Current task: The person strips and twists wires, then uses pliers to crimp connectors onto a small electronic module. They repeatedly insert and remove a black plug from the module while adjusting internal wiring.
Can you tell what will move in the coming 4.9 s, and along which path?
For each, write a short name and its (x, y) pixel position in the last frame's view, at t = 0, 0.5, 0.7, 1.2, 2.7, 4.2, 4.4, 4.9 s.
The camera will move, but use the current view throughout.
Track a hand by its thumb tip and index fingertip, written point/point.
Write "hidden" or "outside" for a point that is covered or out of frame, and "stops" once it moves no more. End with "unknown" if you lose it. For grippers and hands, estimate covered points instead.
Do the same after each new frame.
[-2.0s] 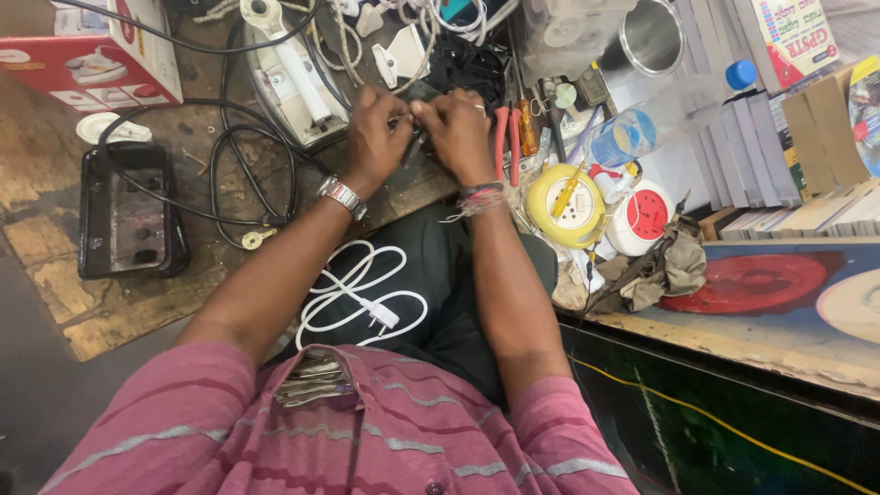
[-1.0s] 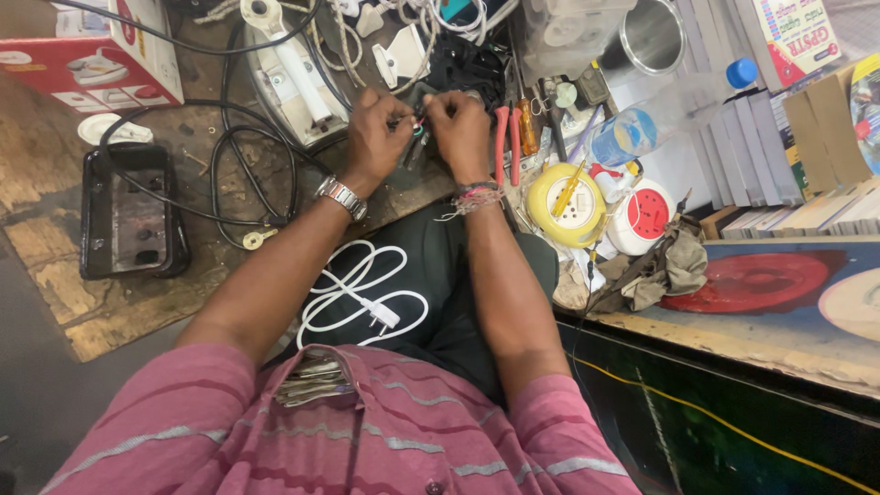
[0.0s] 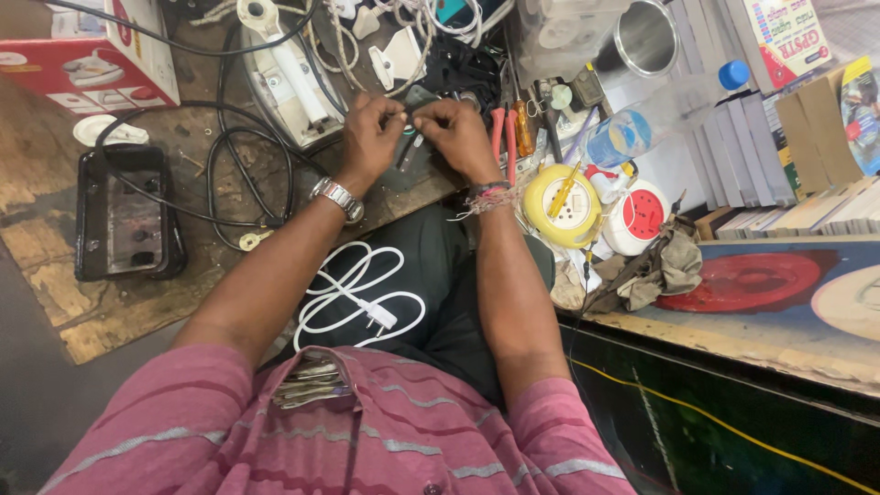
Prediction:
right hand: (417, 122)/(418, 116) (410, 113)/(419, 112) (412, 97)/(422, 107) (415, 114)/(415, 111) (408, 123)/(410, 112) (416, 111)/(422, 102) (413, 108)/(421, 101) (478, 96)/(484, 88)

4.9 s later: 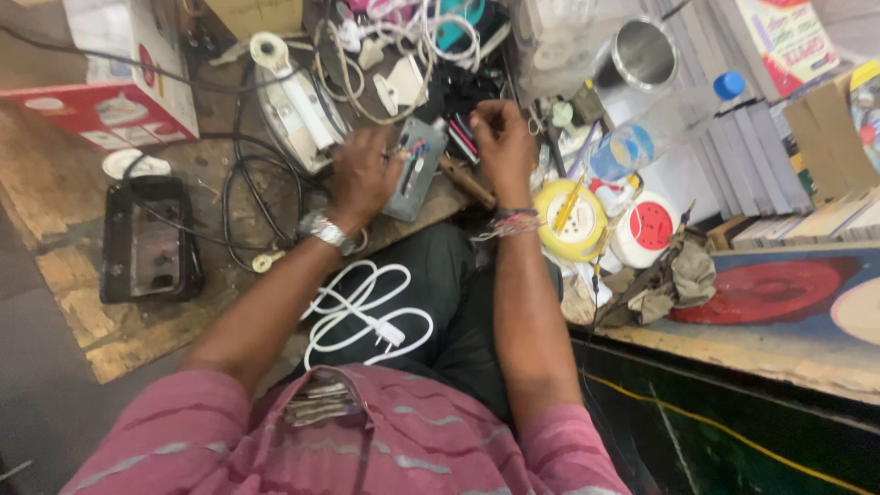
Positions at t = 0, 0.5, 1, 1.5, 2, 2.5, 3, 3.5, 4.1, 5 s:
black electrical tape roll: (356, 241) (356, 241) (381, 173) (390, 158) (340, 153) (340, 137) hidden hidden hidden hidden
strip of black tape: hidden hidden hidden hidden (390, 156) (394, 147) hidden hidden (432, 134) (441, 121)
left hand: (398, 154)/(393, 133) (339, 268)/(333, 239) (373, 196)/(370, 185) (389, 180)/(385, 166) (364, 163)/(338, 164) (357, 144)/(348, 129) (395, 170)/(385, 156) (350, 131)/(348, 124) (369, 220)/(362, 184) (417, 153)/(411, 140)
right hand: (476, 118)/(482, 109) (466, 152)/(469, 145) (400, 189)/(391, 157) (414, 153)/(407, 155) (415, 148)/(408, 149) (429, 148)/(423, 155) (392, 177)/(399, 149) (386, 189)/(390, 182) (435, 152)/(435, 119) (434, 137)/(446, 95)

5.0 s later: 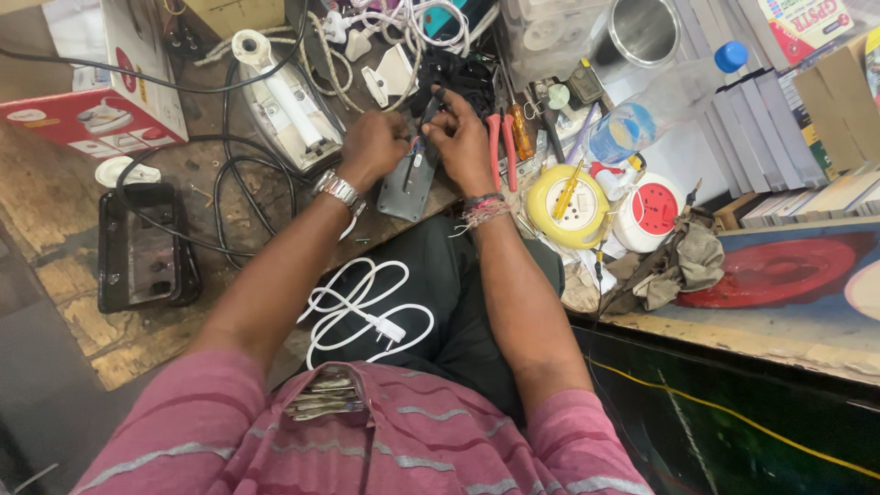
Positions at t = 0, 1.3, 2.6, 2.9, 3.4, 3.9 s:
grey electronic module: (411, 176) (401, 156) (396, 150) (400, 160) (399, 169) (398, 170)
strip of black tape: (430, 111) (397, 118) (383, 133) (383, 138) (384, 140) (378, 136)
left hand: (409, 145)/(402, 133) (378, 125)/(384, 128) (374, 135)/(367, 128) (382, 145)/(379, 129) (376, 137)/(370, 132) (378, 110)/(377, 106)
right hand: (424, 128)/(434, 84) (388, 140)/(406, 89) (385, 142)/(387, 133) stops

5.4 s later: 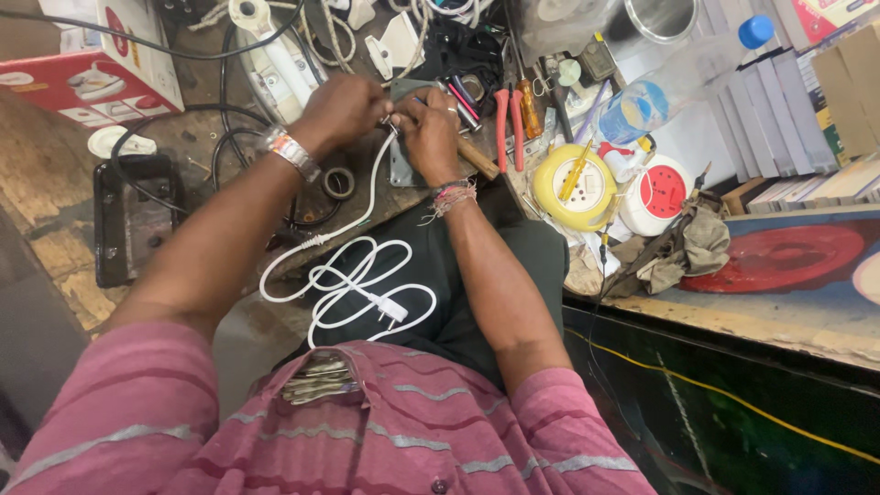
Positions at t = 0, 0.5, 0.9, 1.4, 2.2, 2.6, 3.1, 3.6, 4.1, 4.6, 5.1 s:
black electrical tape roll: (338, 183) (338, 183) (338, 183) (338, 183) (338, 183) (338, 183) (338, 183) (338, 183) (338, 183) (348, 173) (359, 163)
grey electronic module: (404, 144) (405, 144) (402, 143) (401, 146) (392, 145) (386, 146) (394, 138) (386, 136) (411, 121) stops
left hand: (385, 109)/(376, 110) (379, 116)/(376, 113) (380, 106)/(384, 96) (383, 112)/(379, 106) (373, 118)/(387, 104) (377, 117)/(377, 109) (379, 93)/(387, 68) (376, 103)/(375, 95) (374, 86)/(377, 84) (349, 161)/(349, 148) (356, 190)/(353, 174)
right hand: (393, 119)/(393, 109) (395, 115)/(401, 107) (398, 112)/(403, 106) (391, 118)/(394, 111) (386, 117)/(396, 108) (382, 120)/(389, 115) (392, 111)/(398, 104) (388, 112)/(389, 100) (481, 94)/(484, 75) (478, 100)/(479, 87) (409, 153)/(403, 120)

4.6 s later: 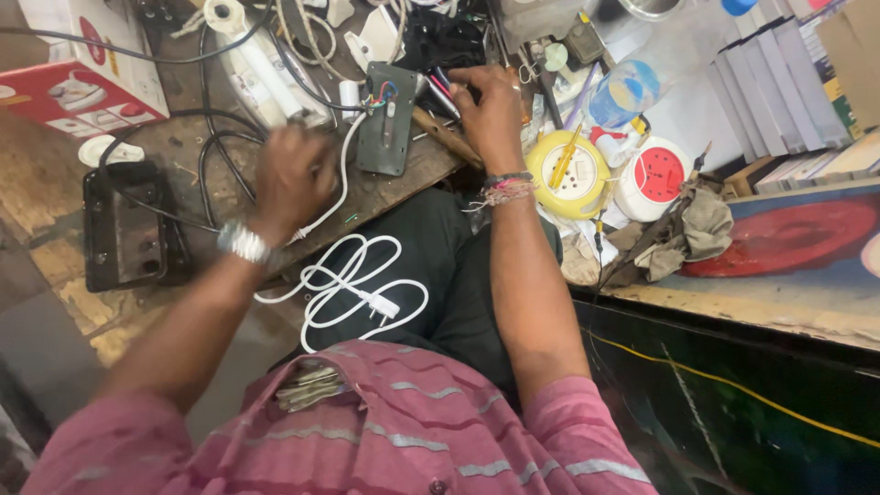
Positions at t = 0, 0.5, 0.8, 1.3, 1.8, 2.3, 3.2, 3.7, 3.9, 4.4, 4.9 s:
black electrical tape roll: (327, 169) (336, 158) (329, 165) (289, 110) (273, 105) hidden hidden hidden hidden hidden hidden
strip of black tape: hidden hidden hidden (331, 129) (339, 111) hidden hidden (407, 97) (399, 99) (374, 73) (366, 79)
left hand: (329, 158)/(327, 144) (334, 185)/(330, 170) (330, 188)/(327, 170) (310, 130)/(281, 122) (293, 107)/(276, 72) (322, 130)/(314, 125) (200, 14)/outside (344, 175)/(334, 135) (356, 128)/(340, 108) (346, 94)/(350, 102) (351, 97)/(358, 104)
right hand: (454, 89)/(455, 75) (385, 145)/(378, 113) (345, 166)/(336, 147) (361, 133)/(363, 128) (383, 112)/(380, 120) (341, 168)/(356, 98) (354, 163)/(359, 148) (411, 108)/(409, 74) (403, 109)/(404, 76) (374, 100)/(381, 48) (366, 112)/(365, 54)

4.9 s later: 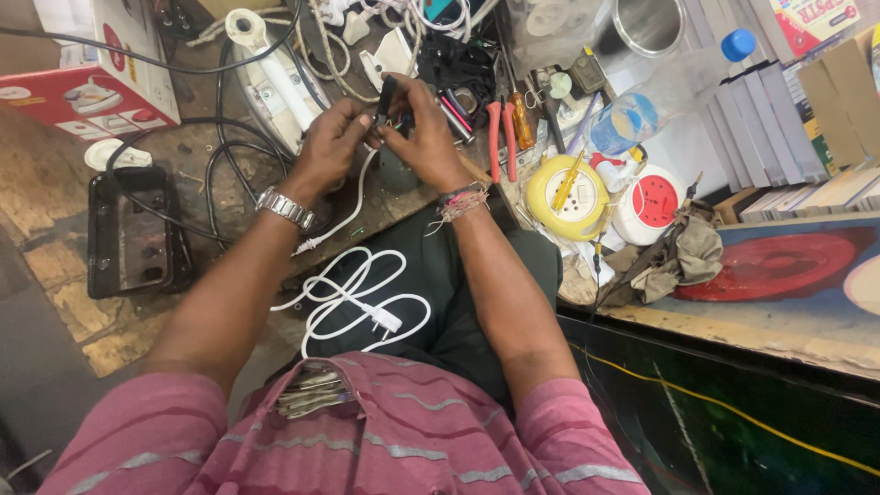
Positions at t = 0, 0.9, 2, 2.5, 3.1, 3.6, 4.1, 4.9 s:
grey electronic module: (396, 148) (394, 158) (389, 126) (381, 147) (388, 149) (386, 145) (385, 137) (389, 129)
strip of black tape: (385, 99) (381, 126) (368, 116) (364, 130) (376, 117) (368, 113) (370, 108) (374, 108)
left hand: (368, 115)/(374, 122) (369, 124)/(373, 132) (364, 122)/(352, 122) (357, 116)/(352, 106) (368, 120)/(360, 86) (348, 99)/(345, 77) (366, 102)/(369, 86) (370, 101)/(358, 115)
right hand: (382, 130)/(387, 76) (387, 115)/(417, 99) (369, 138)/(367, 124) (372, 137)/(371, 125) (383, 122)/(386, 114) (380, 132)/(379, 125) (375, 138)/(373, 129) (379, 125)/(378, 111)

